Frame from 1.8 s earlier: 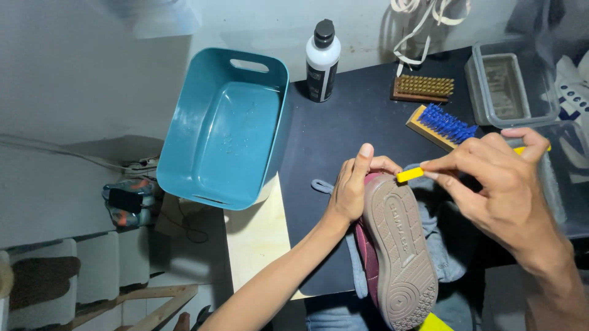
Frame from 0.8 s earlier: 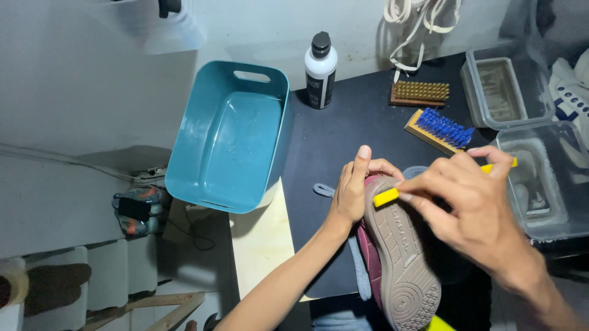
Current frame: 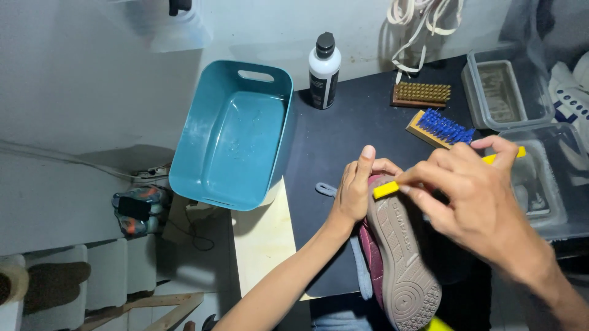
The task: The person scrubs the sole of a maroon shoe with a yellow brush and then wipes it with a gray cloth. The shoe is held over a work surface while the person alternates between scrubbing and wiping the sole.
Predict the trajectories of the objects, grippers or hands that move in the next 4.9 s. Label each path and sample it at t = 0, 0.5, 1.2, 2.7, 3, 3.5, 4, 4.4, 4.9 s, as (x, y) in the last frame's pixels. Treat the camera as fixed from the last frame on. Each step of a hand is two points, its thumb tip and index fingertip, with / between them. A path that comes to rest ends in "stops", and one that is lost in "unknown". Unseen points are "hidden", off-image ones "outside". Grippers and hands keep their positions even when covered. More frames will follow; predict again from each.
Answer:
long yellow brush: (449, 171) (430, 178) (452, 170) (456, 240) (450, 204) (434, 186) (456, 158) (442, 168) (450, 176)
right hand: (406, 187)/(405, 185) (396, 194)/(399, 199) (413, 185)/(410, 180) (429, 229)/(426, 225) (414, 199)/(411, 193) (417, 201)/(396, 202) (420, 184)/(408, 181) (406, 193)/(399, 194) (414, 198)/(403, 197)

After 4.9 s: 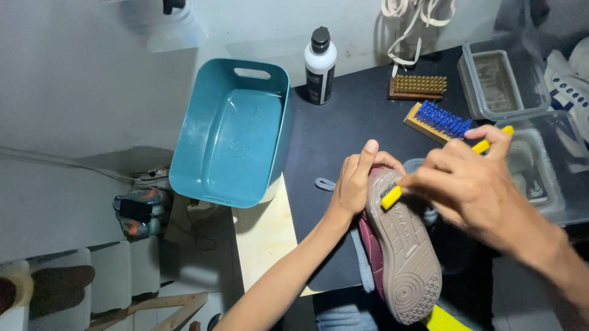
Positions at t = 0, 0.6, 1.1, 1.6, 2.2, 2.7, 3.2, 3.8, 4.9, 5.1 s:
long yellow brush: (447, 166) (434, 200) (444, 172) (443, 171) (446, 155) (469, 237) (456, 224) (460, 241) (463, 243) (452, 218)
left hand: (372, 141)/(403, 177) (370, 141)/(403, 178) (367, 141)/(403, 177) (360, 141)/(403, 176) (362, 143)/(404, 176) (362, 142)/(403, 178) (360, 141)/(400, 176) (363, 140)/(401, 177) (368, 141)/(402, 178) (374, 144)/(404, 178)
right hand: (413, 189)/(402, 188) (408, 211)/(394, 212) (407, 188)/(407, 182) (405, 187)/(398, 184) (400, 174)/(405, 172) (440, 225)/(441, 224) (429, 212)/(429, 212) (429, 227)/(424, 223) (424, 225)/(429, 229) (416, 205)/(422, 205)

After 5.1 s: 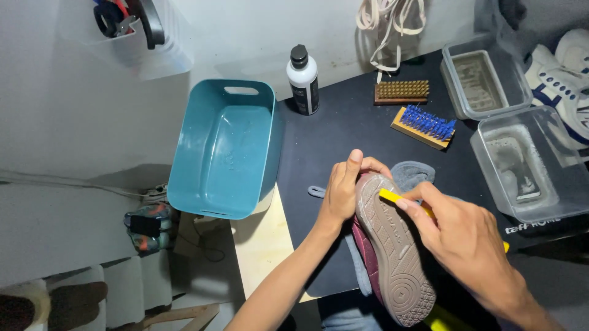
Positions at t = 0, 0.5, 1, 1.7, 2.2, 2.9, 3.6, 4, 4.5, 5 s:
long yellow brush: (442, 219) (458, 205) (458, 166) (544, 186) (545, 179) (563, 180) (511, 232) (452, 197) (433, 162) (406, 180)
left hand: (358, 152)/(392, 183) (355, 148)/(391, 181) (355, 149)/(391, 181) (349, 157)/(389, 188) (344, 168)/(391, 193) (346, 165)/(392, 192) (331, 182)/(392, 203) (336, 179)/(395, 192) (336, 162)/(390, 185) (338, 161)/(388, 185)
right hand: (405, 208)/(412, 208) (417, 205)/(423, 207) (412, 181)/(412, 179) (510, 168)/(508, 160) (537, 179)/(525, 156) (557, 178)/(564, 137) (485, 230)/(466, 197) (432, 209)/(400, 189) (407, 182)/(383, 181) (390, 194)/(361, 197)

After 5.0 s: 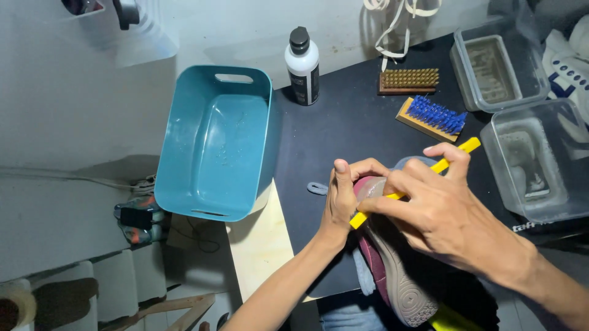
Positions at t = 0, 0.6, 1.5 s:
long yellow brush: (415, 183) (454, 181) (448, 219)
right hand: (396, 197)/(365, 200) (432, 186)/(407, 174) (421, 209)/(412, 195)

